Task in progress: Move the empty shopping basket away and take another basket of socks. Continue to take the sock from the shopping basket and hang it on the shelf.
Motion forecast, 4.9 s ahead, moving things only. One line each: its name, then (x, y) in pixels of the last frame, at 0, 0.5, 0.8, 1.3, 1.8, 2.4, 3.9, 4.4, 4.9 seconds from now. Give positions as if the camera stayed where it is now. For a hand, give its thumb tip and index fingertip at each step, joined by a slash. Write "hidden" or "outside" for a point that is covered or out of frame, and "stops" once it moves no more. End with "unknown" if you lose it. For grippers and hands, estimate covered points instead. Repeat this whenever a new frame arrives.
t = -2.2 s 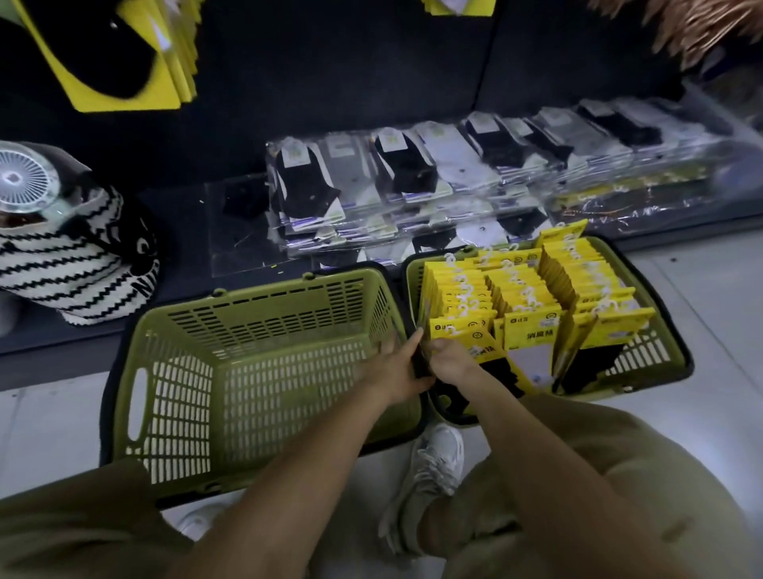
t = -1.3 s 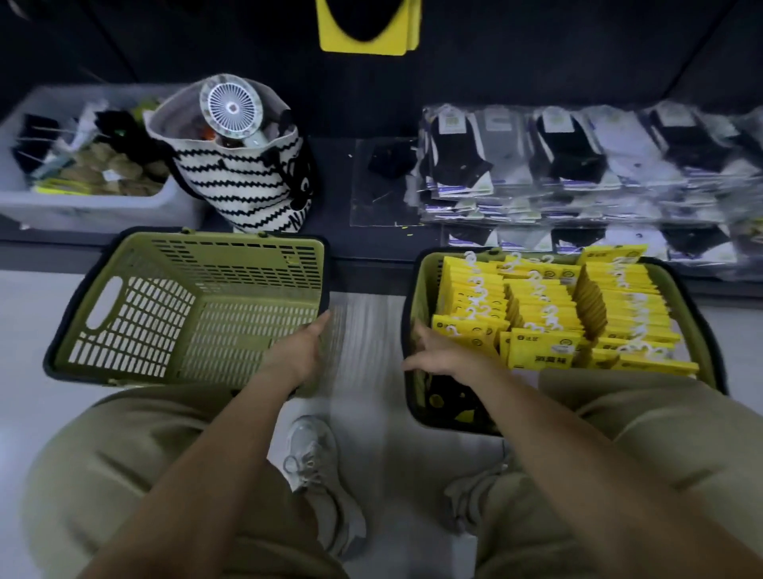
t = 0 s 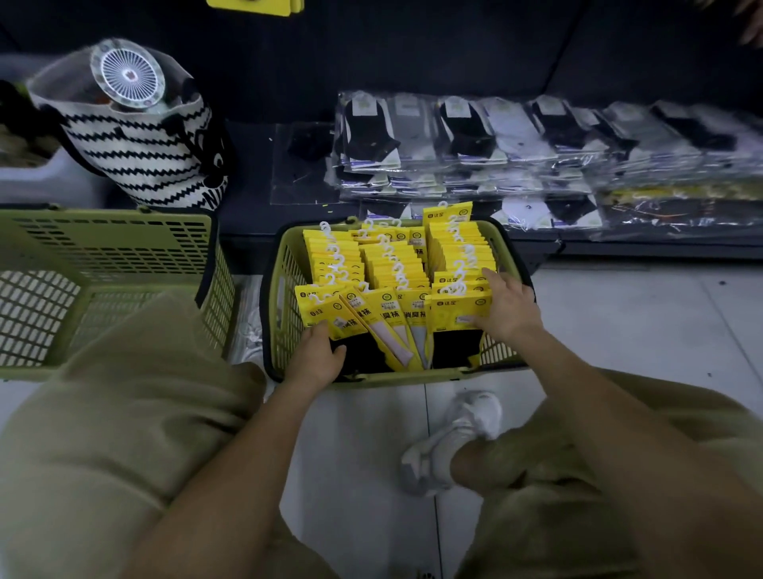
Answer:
plain black socks on yellow card: (457, 331) (451, 332) (449, 325) (428, 205) (412, 103) outside hidden hidden hidden
left hand: (345, 341)/(326, 318) (421, 317)/(408, 291) (431, 318)/(417, 286) (429, 180)/(411, 168) (398, 76)/(377, 54) outside outside outside outside
right hand: (462, 318)/(484, 267) (453, 321)/(460, 276) (450, 315)/(449, 282) (442, 181)/(470, 143) (416, 55)/(443, 50) outside outside outside outside

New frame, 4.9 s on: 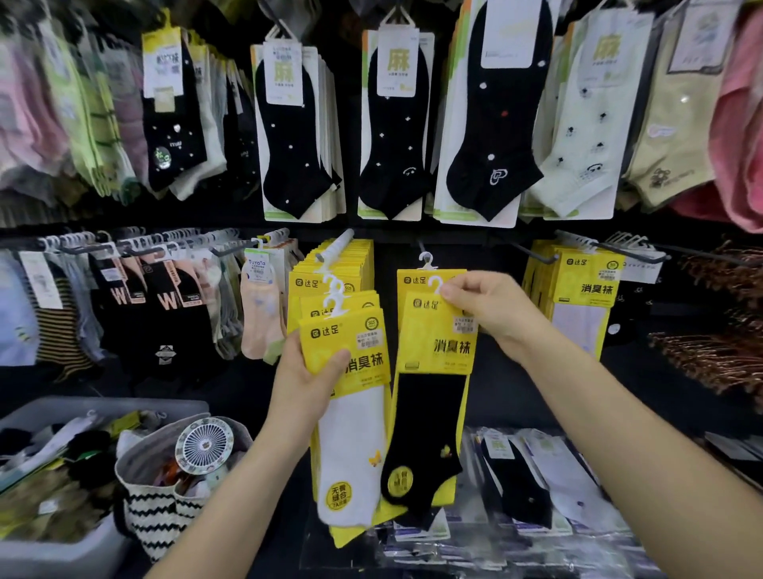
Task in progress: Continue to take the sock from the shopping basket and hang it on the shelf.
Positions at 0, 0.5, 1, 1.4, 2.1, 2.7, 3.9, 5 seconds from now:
black socks with yellow motif on yellow card: (429, 400) (443, 458) (443, 470) (440, 478) (453, 416) (427, 355) hidden hidden
white socks on yellow card: (352, 418) (391, 475) (390, 485) (391, 487) (372, 418) (358, 414) (434, 356) hidden
gray socks on yellow card: hidden hidden hidden hidden hidden hidden (351, 399) (448, 375)
left hand: (346, 348)/(330, 320) (409, 390)/(383, 355) (415, 408)/(392, 370) (412, 417)/(391, 377) (363, 356)/(335, 309) (358, 340)/(336, 305) (327, 314)/(323, 295) (334, 306)/(340, 291)
right hand: (435, 288)/(433, 295) (442, 344)/(442, 352) (449, 367)/(453, 372) (451, 370)/(453, 378) (466, 311)/(461, 309) (436, 275)/(432, 273) (446, 285)/(452, 279) (464, 292)/(465, 290)

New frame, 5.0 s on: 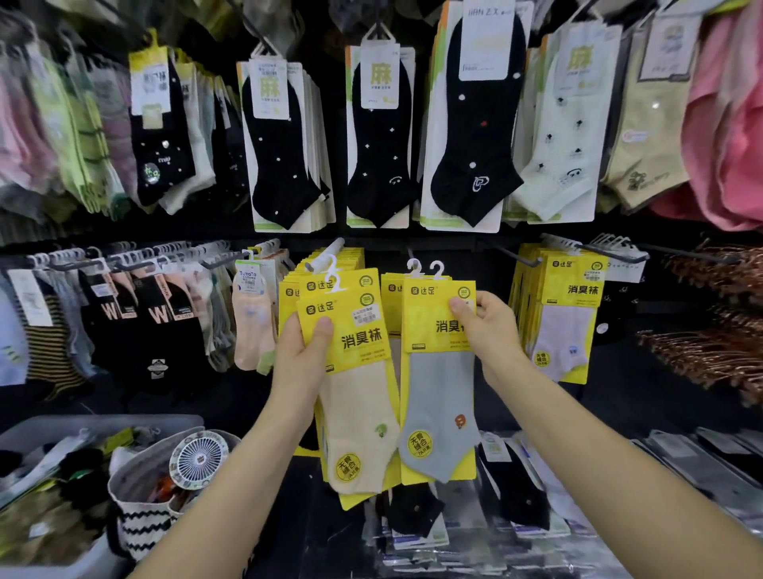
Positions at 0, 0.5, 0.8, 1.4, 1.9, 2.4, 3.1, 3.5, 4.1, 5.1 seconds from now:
gray socks on yellow card: (439, 380) (408, 367) (428, 376) (419, 352) hidden hidden hidden hidden hidden hidden
cream socks on yellow card: (355, 382) (334, 394) (337, 383) (360, 394) (401, 395) (420, 362) (419, 281) hidden hidden hidden
gray socks on yellow card: hidden hidden hidden hidden hidden (339, 380) (405, 389) (421, 368) (409, 347) (409, 347)
left hand: (324, 315)/(329, 300) (301, 317)/(309, 298) (307, 311)/(320, 288) (331, 316)/(335, 305) (372, 314)/(378, 305) (311, 322)/(324, 326) (391, 329)/(399, 325) (388, 352)/(376, 331) (401, 454)/(393, 434) outside
right hand: (452, 297)/(453, 295) (414, 298)/(417, 297) (443, 300)/(445, 300) (427, 287)/(434, 290) (402, 309)/(410, 303) (434, 283)/(436, 285) (427, 315)/(427, 308) (433, 296)/(434, 290) (454, 358)/(464, 353) outside

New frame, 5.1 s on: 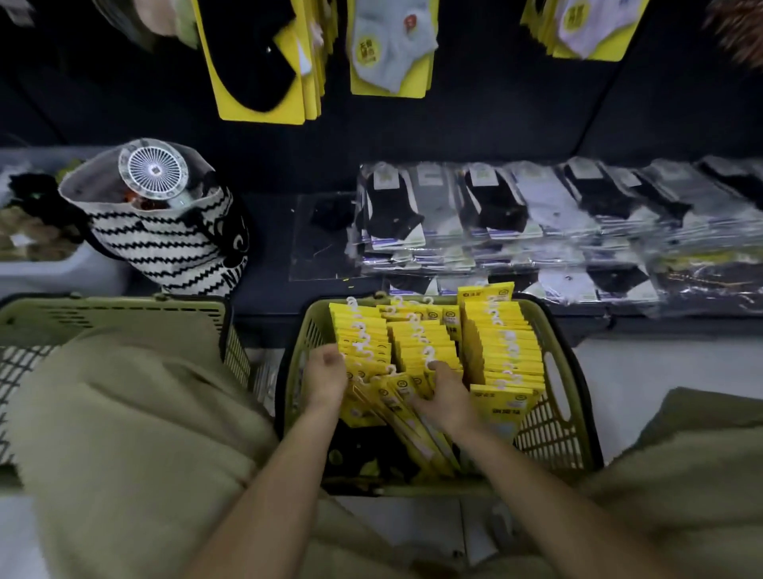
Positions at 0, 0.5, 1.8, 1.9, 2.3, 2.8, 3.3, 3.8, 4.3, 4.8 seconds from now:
black socks with round sticker on yellow card: hidden (366, 415) (424, 295) (433, 251) (426, 64) outside outside hidden hidden hidden
lilac socks on yellow card: hidden hidden hidden (384, 217) (362, 146) outside outside outside outside outside
left hand: (331, 355)/(331, 345) (336, 388)/(344, 388) (427, 270)/(412, 256) (425, 236)/(409, 224) (381, 78)/(388, 74) outside outside outside outside outside
right hand: (401, 395)/(424, 366) (381, 419)/(420, 374) (430, 261)/(450, 260) (436, 230)/(449, 228) (436, 83)/(436, 75) outside outside outside outside outside

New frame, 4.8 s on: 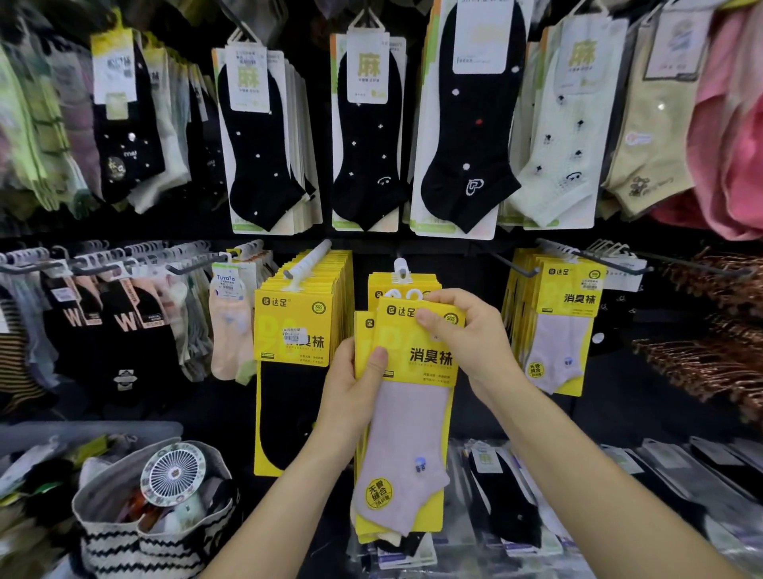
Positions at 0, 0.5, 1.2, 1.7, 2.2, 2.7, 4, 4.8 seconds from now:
lilac socks on yellow card: (408, 415) (396, 408) (397, 364) (407, 291) hidden hidden hidden hidden
cream socks on yellow card: (362, 334) (342, 410) (320, 425) (389, 424) (401, 391) (404, 356) hidden hidden
gray socks on yellow card: hidden hidden hidden (341, 328) (320, 412) (341, 418) (408, 380) (406, 300)
plain black socks on yellow card: hidden hidden hidden hidden hidden hidden (341, 410) (382, 421)
left hand: (382, 346)/(379, 338) (342, 344)/(353, 333) (297, 348)/(312, 339) (350, 338)/(361, 330) (287, 339)/(300, 328) (317, 342)/(329, 335) (339, 346)/(334, 331) (380, 353)/(373, 341)
right hand: (413, 309)/(421, 302) (415, 283)/(411, 291) (416, 270)/(418, 271) (406, 322)/(416, 310) (424, 289)/(420, 286) (418, 297)/(435, 288) (423, 264)/(419, 269) (411, 332)/(403, 333)

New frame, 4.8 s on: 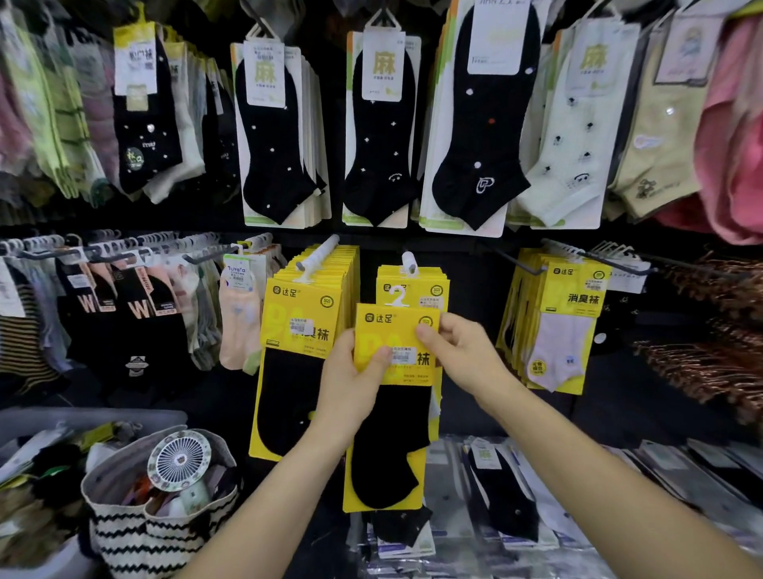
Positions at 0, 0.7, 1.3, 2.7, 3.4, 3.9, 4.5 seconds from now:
plain black socks on yellow card: (391, 408) (407, 362) (421, 443) stops
bunch of yellow-carded socks: hidden hidden hidden outside outside outside (446, 467)
left hand: (388, 345)/(382, 333) (391, 364)/(379, 338) (396, 566)/(382, 540) outside outside outside (467, 539)/(437, 497)
right hand: (418, 325)/(411, 326) (428, 295)/(427, 308) (471, 521)/(481, 537) outside outside outside (457, 507)/(467, 475)

